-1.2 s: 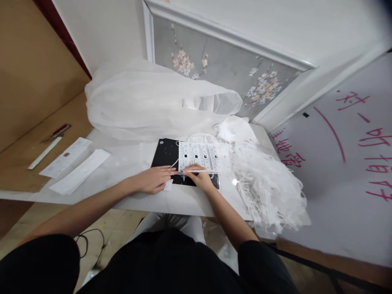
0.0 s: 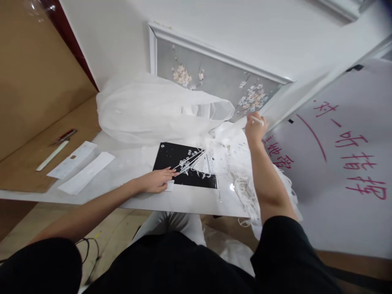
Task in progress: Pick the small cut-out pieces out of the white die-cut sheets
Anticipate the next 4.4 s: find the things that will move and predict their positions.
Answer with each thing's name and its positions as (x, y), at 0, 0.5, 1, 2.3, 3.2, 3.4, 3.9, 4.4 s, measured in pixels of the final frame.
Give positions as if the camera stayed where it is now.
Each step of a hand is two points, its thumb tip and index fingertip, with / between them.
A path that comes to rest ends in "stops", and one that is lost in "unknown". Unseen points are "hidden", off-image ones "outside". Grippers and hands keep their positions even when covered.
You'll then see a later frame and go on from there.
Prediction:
white flat stick tool: (257, 120) (249, 151) (223, 161) (223, 180) (217, 183) (214, 184) (193, 179) (114, 152)
white cut-out card with square hole: (169, 185) (182, 172) (191, 174) (189, 175) (202, 170) (202, 171) (168, 178) (80, 175)
white die-cut sheet: (211, 151) (204, 158) stops
left hand: (167, 184)/(177, 182) (183, 172)/(180, 173) (189, 174)/(182, 174) (190, 173)/(186, 169) (170, 157)/(171, 152) (172, 159)/(171, 156) (157, 182)/(158, 183) (64, 183)/(65, 182)
right hand: (251, 116)/(248, 117) (226, 142)/(223, 143) (205, 161)/(205, 162) (209, 160)/(202, 158) (210, 161)/(209, 159) (207, 162)/(205, 160) (179, 161)/(178, 161) (107, 155)/(106, 154)

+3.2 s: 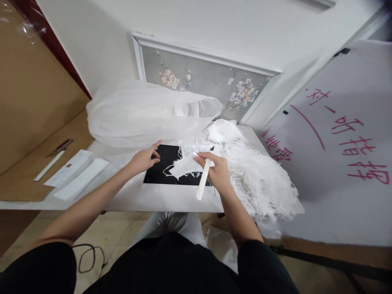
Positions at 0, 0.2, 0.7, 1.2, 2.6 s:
white flat stick tool: (203, 179) (200, 181) (179, 177) (107, 158) (204, 165)
white cut-out card with square hole: (186, 167) (184, 168) (154, 178) (73, 182) (78, 180)
left hand: (162, 158)/(163, 154) (164, 161)/(164, 158) (146, 183)/(148, 184) (57, 191)/(60, 190) (182, 176)/(185, 175)
right hand: (195, 158)/(194, 157) (192, 159)/(191, 157) (163, 160)/(164, 160) (100, 161)/(99, 160) (191, 164)/(190, 166)

